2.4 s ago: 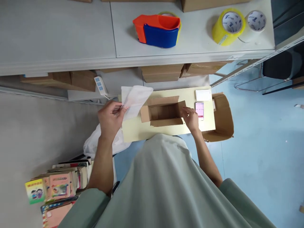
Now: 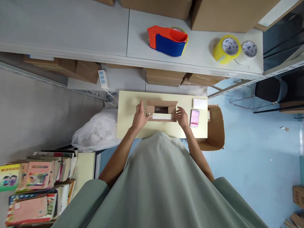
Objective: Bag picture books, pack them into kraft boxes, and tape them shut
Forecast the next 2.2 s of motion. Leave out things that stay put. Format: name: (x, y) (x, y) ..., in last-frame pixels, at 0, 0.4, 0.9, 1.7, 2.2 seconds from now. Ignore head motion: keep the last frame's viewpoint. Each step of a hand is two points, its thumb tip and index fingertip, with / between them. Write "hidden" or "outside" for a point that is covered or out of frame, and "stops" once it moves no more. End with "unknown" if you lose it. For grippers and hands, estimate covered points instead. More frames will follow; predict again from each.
small kraft cardboard box: (161, 111) (162, 113) (160, 114) (157, 117) (147, 121)
left hand: (151, 115)/(144, 100) (151, 114)/(150, 110) (149, 116)/(150, 111) (145, 116)/(147, 115) (137, 63)/(142, 55)
right hand: (173, 113)/(176, 107) (174, 114)/(176, 108) (175, 116)/(174, 114) (174, 115)/(174, 116) (164, 46)/(168, 32)

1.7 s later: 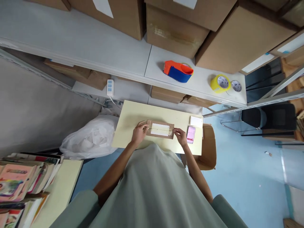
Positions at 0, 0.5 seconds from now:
left hand: (147, 127)/(149, 126) (157, 86)/(161, 81)
right hand: (174, 129)/(174, 130) (178, 77)/(181, 67)

